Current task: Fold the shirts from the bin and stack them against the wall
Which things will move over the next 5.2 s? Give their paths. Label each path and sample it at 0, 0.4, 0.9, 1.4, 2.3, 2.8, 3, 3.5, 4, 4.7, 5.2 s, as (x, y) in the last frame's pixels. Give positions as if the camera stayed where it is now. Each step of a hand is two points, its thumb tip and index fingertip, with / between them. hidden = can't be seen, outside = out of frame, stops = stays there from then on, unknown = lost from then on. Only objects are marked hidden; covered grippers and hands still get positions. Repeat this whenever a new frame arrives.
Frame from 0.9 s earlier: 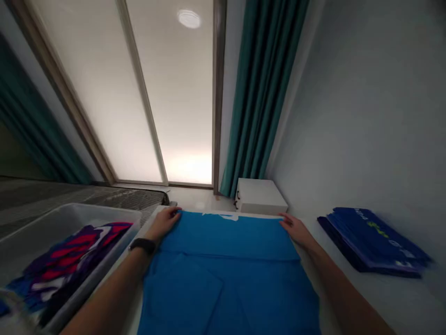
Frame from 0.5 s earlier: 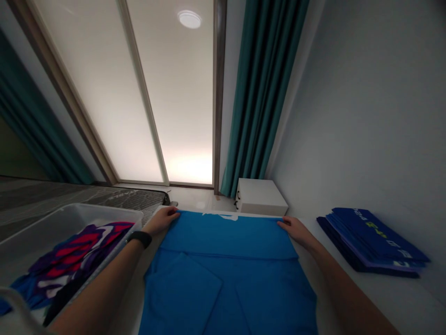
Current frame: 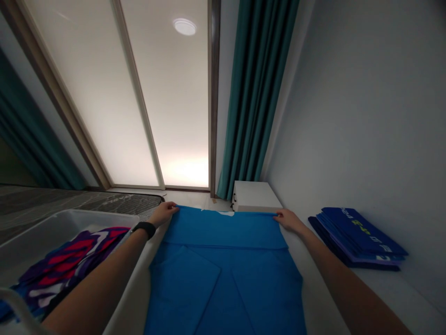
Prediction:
bright blue T-shirt with white print: (226, 272) (226, 274) (226, 294) (226, 333) (226, 334) outside outside (224, 331) (224, 321) (225, 318) (230, 303)
left hand: (179, 208)/(178, 211) (177, 206)/(176, 208) (162, 213)/(162, 213) (135, 297)/(139, 298) (141, 298)/(141, 296) (144, 291)/(150, 272) (187, 289)/(193, 261) (218, 287)/(221, 261) (219, 271)/(223, 251) (185, 257)/(185, 238) (191, 246)/(189, 230)
right hand: (274, 217)/(274, 221) (280, 217)/(276, 219) (294, 223)/(290, 224) (316, 296)/(308, 293) (310, 306)/(300, 292) (305, 298)/(297, 283) (264, 287)/(259, 263) (222, 280)/(225, 256) (224, 268)/(225, 246) (271, 263)/(277, 245) (269, 253)/(276, 237)

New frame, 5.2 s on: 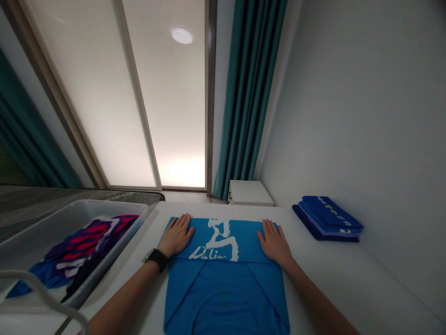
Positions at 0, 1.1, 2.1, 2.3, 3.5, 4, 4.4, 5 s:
bright blue T-shirt with white print: (226, 272) (225, 273) (228, 268) (228, 267) (231, 264) stops
left hand: (193, 228)/(191, 216) (171, 221)/(176, 216) (157, 216)/(164, 215) (157, 216)/(164, 216) (177, 222)/(178, 215) (172, 221)/(178, 217) (173, 216)/(177, 215) (174, 221)/(176, 219)
right hand: (258, 233)/(264, 221) (202, 243)/(204, 226) (154, 260)/(154, 262) (154, 261)/(156, 256) (190, 209)/(183, 205) (173, 235)/(165, 230) (169, 247)/(161, 250) (181, 235)/(179, 231)

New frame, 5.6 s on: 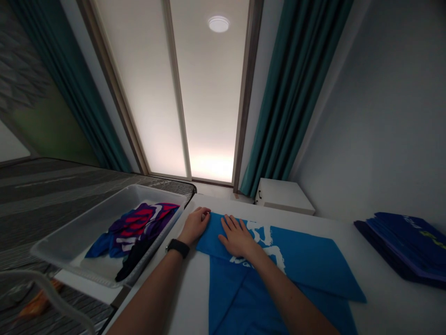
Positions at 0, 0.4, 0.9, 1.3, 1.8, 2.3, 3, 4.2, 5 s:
bright blue T-shirt with white print: (277, 279) (277, 279) (277, 282) (272, 285) (270, 283) (271, 283) (269, 282) (264, 277) (264, 277)
left hand: (209, 214)/(213, 212) (216, 228)/(219, 215) unknown

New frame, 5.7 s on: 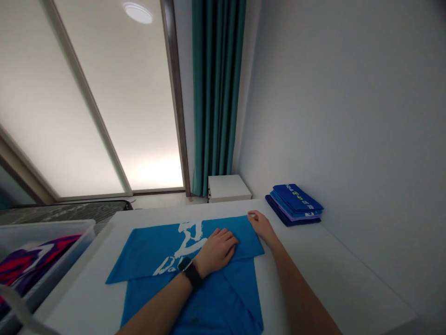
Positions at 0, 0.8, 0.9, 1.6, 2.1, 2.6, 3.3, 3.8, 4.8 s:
left hand: (234, 247)/(237, 248) (238, 257)/(236, 254) (238, 257)/(236, 254) (238, 256)/(237, 253) (216, 236)/(217, 225) (167, 253)/(165, 235) (169, 253)/(166, 235) (169, 253)/(167, 235) (162, 248)/(164, 232)
right hand: (249, 216)/(247, 215) (247, 214)/(245, 219) (247, 214)/(246, 219) (248, 222)/(245, 214) (228, 235)/(228, 222) (215, 244)/(219, 226) (226, 234)/(232, 220) unknown

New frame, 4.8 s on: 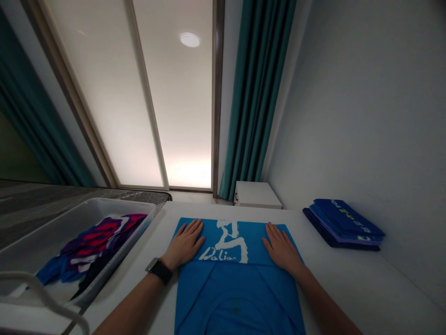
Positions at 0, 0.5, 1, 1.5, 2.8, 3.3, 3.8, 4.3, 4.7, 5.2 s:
bright blue T-shirt with white print: (236, 273) (236, 271) (235, 270) (234, 270) (237, 259) (236, 257) (235, 242) (235, 252) (232, 259) (232, 259)
left hand: (204, 237)/(204, 223) (201, 229)/(204, 223) (198, 221)/(201, 220) (199, 222)/(201, 222) (200, 214)/(203, 214) (201, 212)/(204, 214) (199, 200)/(201, 199) (180, 255)/(185, 253) (179, 277)/(185, 272) (181, 279)/(186, 273)
right hand: (263, 239)/(267, 225) (263, 238)/(266, 225) (264, 238)/(267, 225) (266, 235)/(265, 224) (271, 218)/(267, 218) (270, 219)/(267, 218) (274, 208)/(271, 208) (290, 260)/(286, 258) (292, 290)/(284, 281) (293, 290)/(282, 276)

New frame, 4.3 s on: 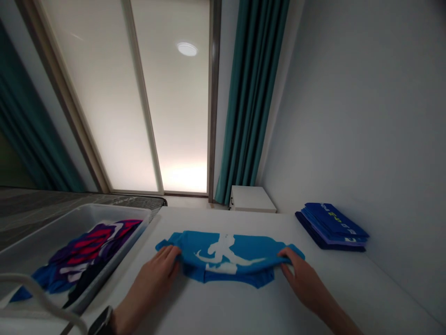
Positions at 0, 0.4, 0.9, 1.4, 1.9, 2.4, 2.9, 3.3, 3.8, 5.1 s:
bright blue T-shirt with white print: (230, 257) (227, 264) (227, 264) (227, 264) (225, 249) (227, 249) (230, 250) (229, 249) (229, 249) (219, 247)
left hand: (176, 262)/(181, 260) (174, 284)/(180, 279) (176, 286)/(181, 280) (213, 292)/(222, 269) (222, 262)/(228, 245) (220, 257)/(224, 241) (186, 253)/(183, 237) (188, 252)/(186, 237) (199, 236)/(198, 225) (211, 249)/(210, 234)
right hand: (283, 263)/(279, 261) (285, 293)/(277, 284) (285, 293)/(275, 279) (251, 290)/(242, 273) (230, 265)/(228, 245) (229, 262)/(230, 243) (227, 263)/(231, 244) (227, 262)/(231, 244) (228, 261)/(231, 243) (267, 244)/(273, 234)

